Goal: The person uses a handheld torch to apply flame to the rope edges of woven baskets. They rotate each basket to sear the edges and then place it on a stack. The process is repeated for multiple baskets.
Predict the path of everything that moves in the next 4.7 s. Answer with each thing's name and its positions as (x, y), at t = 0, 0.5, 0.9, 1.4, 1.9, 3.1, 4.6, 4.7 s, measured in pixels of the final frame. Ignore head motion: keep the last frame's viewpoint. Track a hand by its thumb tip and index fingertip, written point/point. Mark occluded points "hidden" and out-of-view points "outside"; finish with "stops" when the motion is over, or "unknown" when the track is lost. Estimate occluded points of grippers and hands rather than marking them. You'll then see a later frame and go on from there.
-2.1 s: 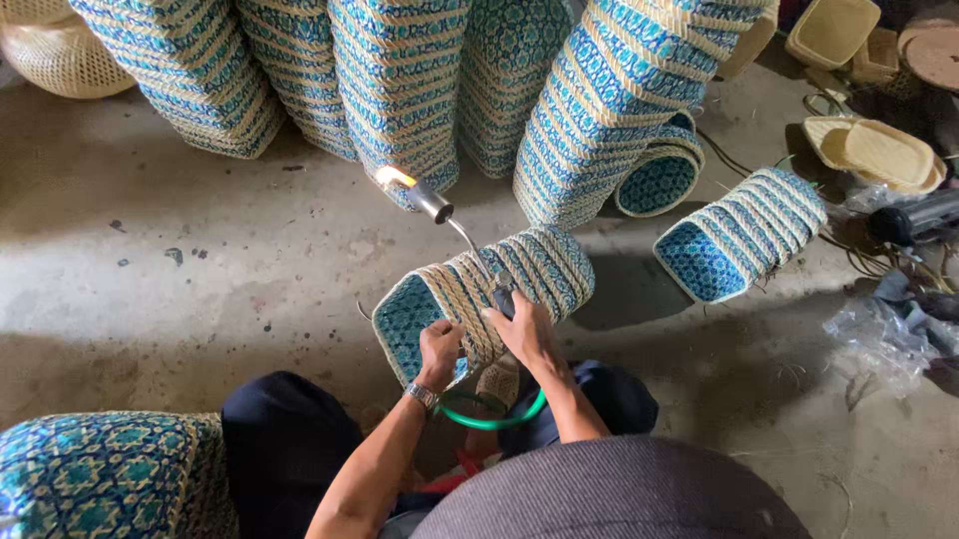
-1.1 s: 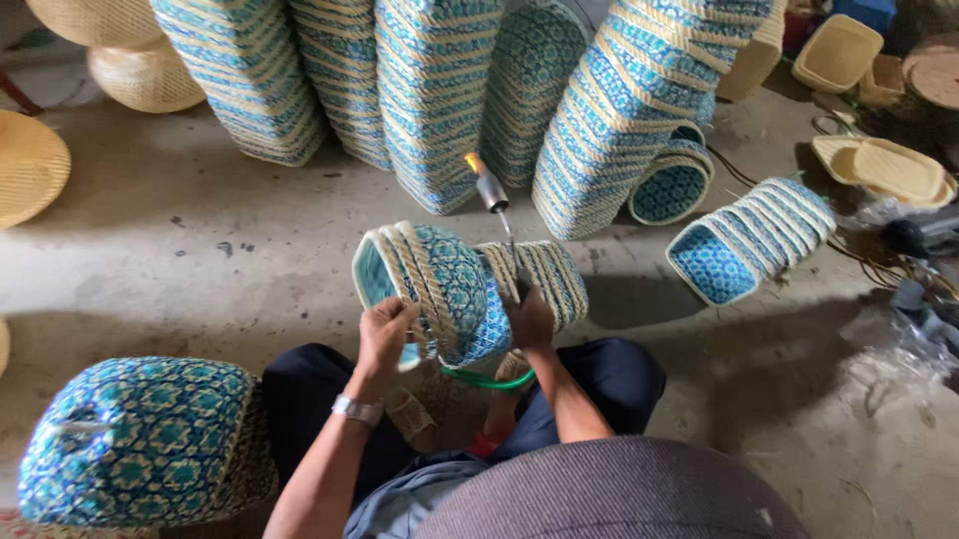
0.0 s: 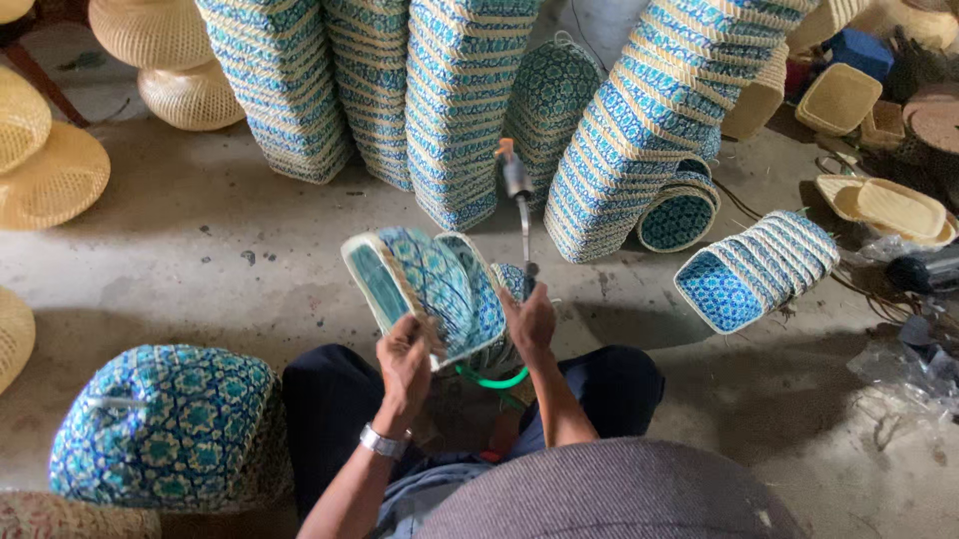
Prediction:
handheld gas torch: (524, 228) (499, 225) (492, 250) (504, 234) (505, 224) (480, 266) (508, 207) (495, 218)
blue woven basket with loop: (405, 295) (364, 238) (361, 260) (355, 255) (328, 238) (332, 205) (375, 223) (371, 220)
left hand: (430, 322)/(434, 328) (356, 270)/(356, 257) (305, 247)/(303, 255) (271, 237)/(278, 245) (229, 239)/(259, 242) (302, 274)/(325, 237) (315, 229)/(315, 243) (314, 231)/(318, 247)
right hand: (498, 289)/(530, 289) (530, 292)/(541, 301) (554, 298)/(560, 302) (565, 281)/(577, 293) (569, 274)/(580, 290) (546, 301)/(559, 306) (570, 243)/(586, 259) (568, 254)/(580, 267)

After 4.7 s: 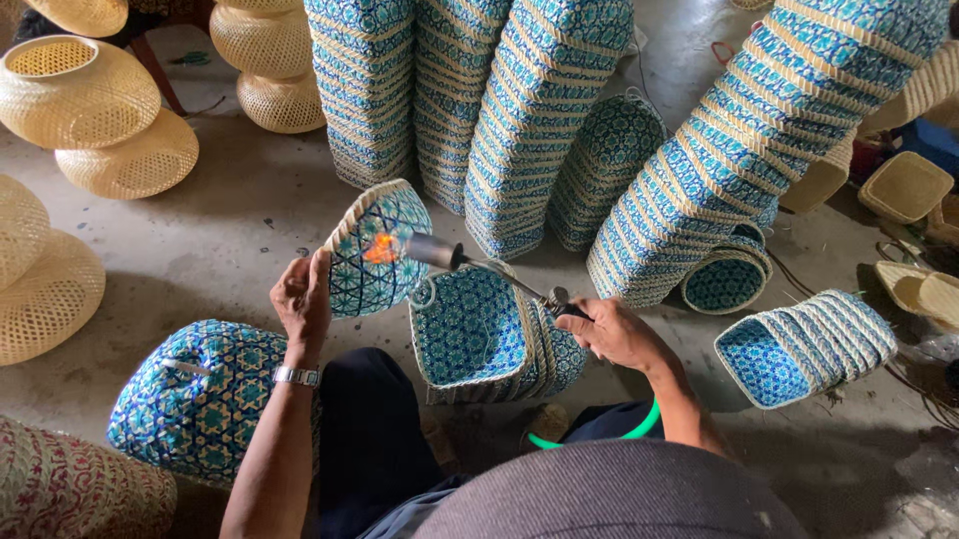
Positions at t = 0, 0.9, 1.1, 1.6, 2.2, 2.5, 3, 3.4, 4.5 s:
handheld gas torch: (494, 271) (491, 288) (483, 304) (492, 322) (550, 298) (560, 279) (531, 272) (531, 262) (511, 215)
blue woven basket with loop: (376, 252) (386, 262) (373, 256) (353, 252) (377, 259) (393, 262) (366, 233) (360, 219) (410, 233)
left hand: (319, 254)/(321, 269) (369, 292)/(377, 283) (360, 288)/(369, 276) (331, 291)/(338, 278) (301, 282)/(322, 266) (309, 271)/(328, 258) (373, 277)/(379, 272) (387, 310)/(395, 286) (431, 319)/(439, 295)
right hand: (561, 320)/(573, 335) (545, 340)/(559, 338) (547, 351)/(560, 349) (552, 366)/(565, 377) (604, 352)/(617, 377) (612, 331)/(627, 357) (592, 327)/(608, 348) (583, 318)/(605, 330) (552, 273)/(555, 270)

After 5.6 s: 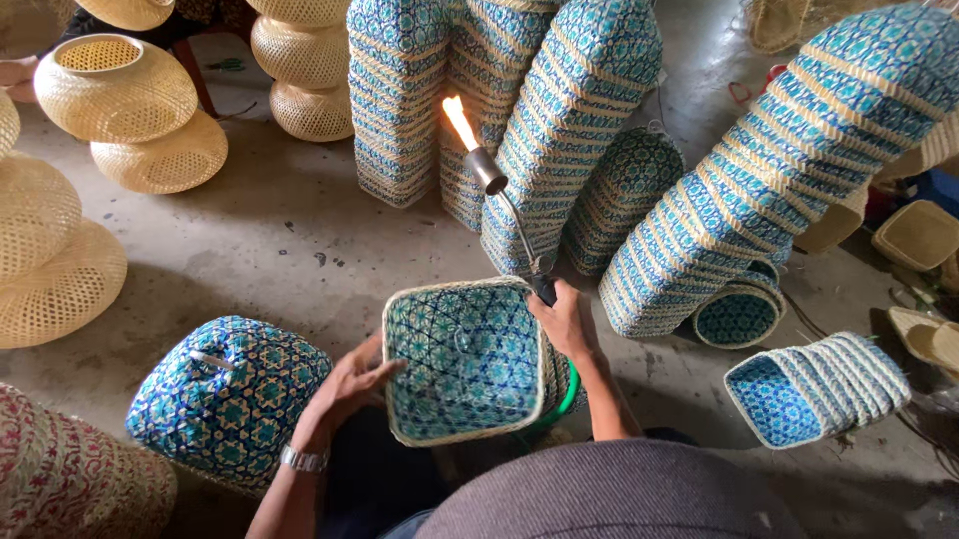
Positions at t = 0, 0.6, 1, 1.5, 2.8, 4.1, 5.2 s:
handheld gas torch: (514, 219) (451, 311) (455, 304) (479, 270) (516, 272) (516, 266) (484, 274)
blue woven basket with loop: (465, 359) (423, 287) (423, 283) (414, 280) (408, 273) (399, 261) (442, 252)
left hand: (396, 366)/(401, 332) (383, 335)/(389, 317) (398, 337)/(392, 319) (392, 330)/(368, 300) (378, 312)/(359, 281) (410, 324)/(398, 313) (441, 317)/(439, 318)
right hand: (530, 296)/(546, 299) (490, 364)/(507, 365) (495, 353)/(507, 348) (512, 329)/(523, 332) (551, 327)/(563, 336) (548, 327)/(567, 333) (526, 334)/(547, 341)

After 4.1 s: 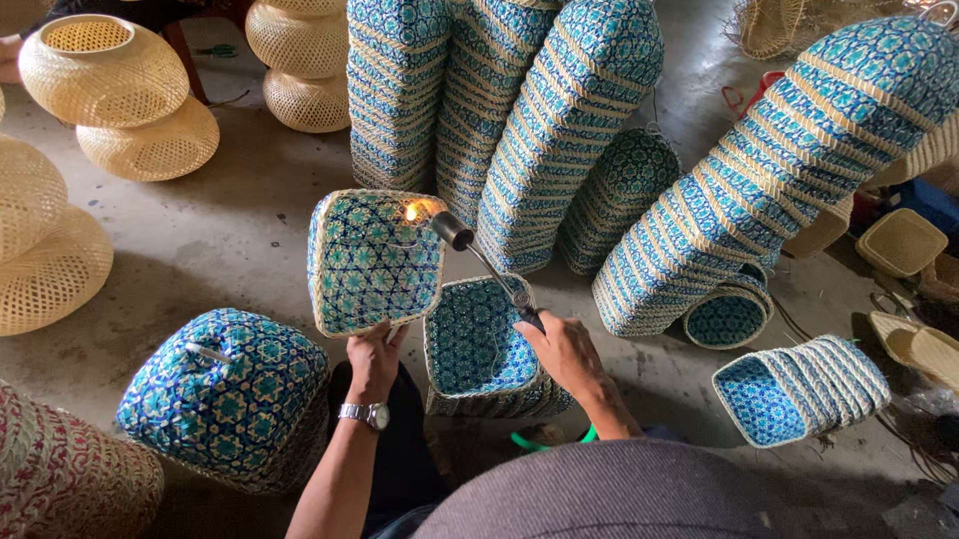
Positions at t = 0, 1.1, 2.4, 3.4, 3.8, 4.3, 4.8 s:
handheld gas torch: (489, 268) (457, 276) (486, 313) (510, 257) (505, 263) (551, 287) (533, 293)
blue woven basket with loop: (376, 260) (420, 253) (394, 247) (397, 257) (422, 265) (402, 260) (401, 267)
left hand: (386, 323)/(375, 312) (417, 317)/(415, 318) (393, 311)/(386, 298) (398, 320)/(390, 314) (399, 320)/(399, 327) (336, 266)/(337, 268) (367, 204)/(364, 187)
right hand: (518, 329)/(537, 335) (497, 335)/(518, 342) (530, 371)/(550, 379) (541, 313)/(555, 320) (539, 330)/(549, 330) (594, 353)/(605, 378) (582, 361)/(589, 383)

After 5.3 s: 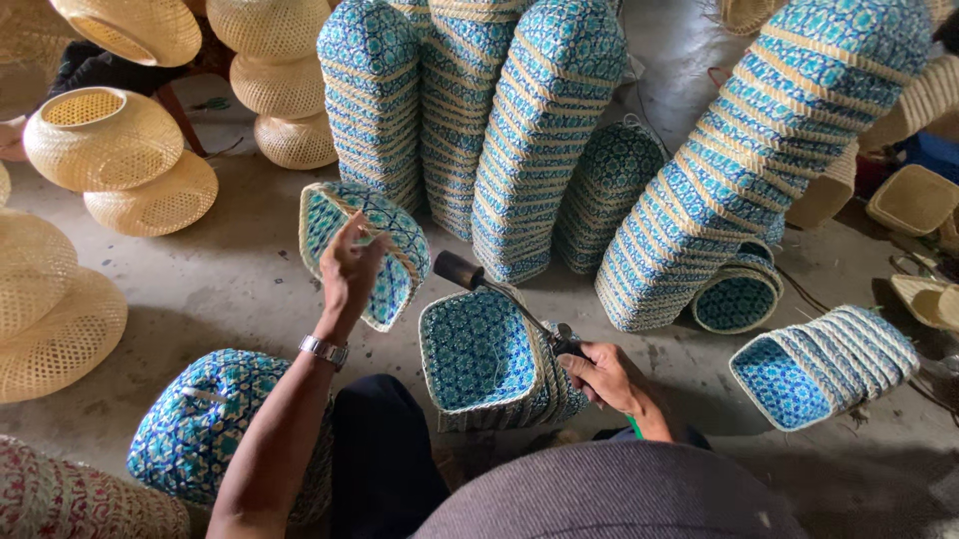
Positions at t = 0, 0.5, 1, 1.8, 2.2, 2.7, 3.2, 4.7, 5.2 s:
handheld gas torch: (514, 301) (481, 274) (495, 260) (514, 286) (501, 290) (515, 250) (453, 305) (490, 280) (502, 285)
blue woven basket with loop: (366, 252) (379, 269) (362, 278) (338, 249) (347, 254) (359, 266) (329, 249) (237, 375) (240, 382)
left hand: (383, 241)/(359, 216) (343, 273)/(348, 257) (301, 285)/(305, 275) (273, 289)/(285, 277) (295, 283)/(299, 278) (282, 283)/(285, 273) (287, 284)/(291, 279) (173, 394)/(130, 389) (242, 321)/(201, 300)
right hand: (562, 359)/(577, 379) (534, 325)/(544, 337) (560, 305)/(569, 321) (571, 328)/(581, 346) (553, 336)/(566, 357) (572, 297)/(578, 314) (523, 338)/(524, 350) (536, 336)/(540, 355) (549, 346)/(554, 367)

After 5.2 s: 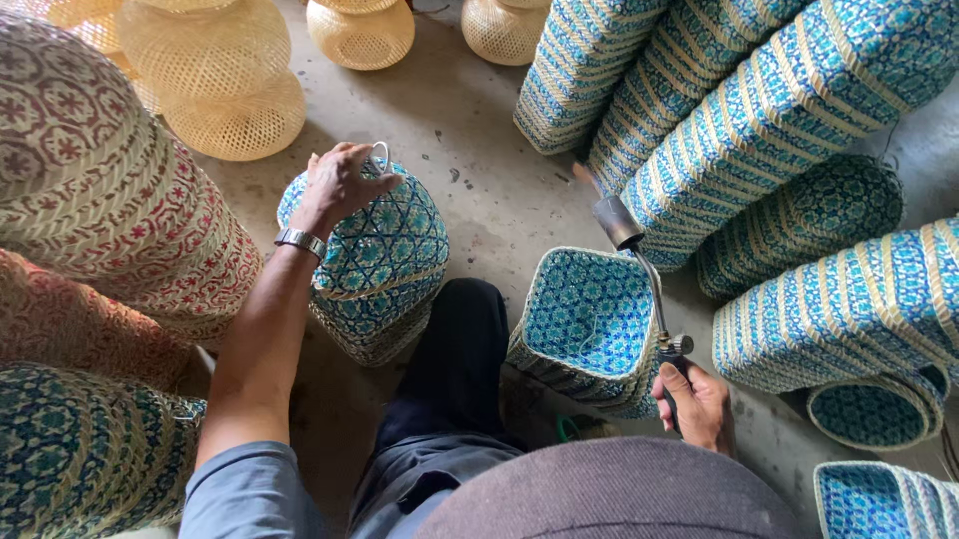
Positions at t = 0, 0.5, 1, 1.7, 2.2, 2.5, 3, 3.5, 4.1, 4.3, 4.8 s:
handheld gas torch: (652, 279) (641, 286) (633, 287) (627, 289) (659, 309) (697, 318) (700, 328) (698, 297) (685, 298) (692, 313) (705, 308)
blue woven basket with loop: (367, 234) (351, 245) (335, 232) (344, 258) (335, 259) stops
blue woven basket: (589, 313) (589, 313) (589, 313) (589, 313) (589, 313) (589, 313) (578, 324) (578, 334) (582, 344) stops
left hand: (399, 184)/(374, 146) (374, 212)/(337, 178) (362, 205)/(318, 165) (378, 257)/(330, 200) (414, 281)/(383, 239) (591, 419)/(592, 373) (585, 353)/(588, 352) (597, 376)/(604, 375) (580, 338)/(598, 344) (616, 319)/(627, 318) (623, 364)/(621, 370)
right hand: (667, 365)/(657, 386) (653, 368)/(645, 391) (650, 371)/(642, 391) (640, 370)/(631, 389) (659, 401)/(650, 420) (681, 409)/(670, 432) (651, 401)/(659, 415) (612, 342)/(657, 363) (618, 357)/(654, 363) (627, 371)/(662, 384) (629, 360)/(676, 381)

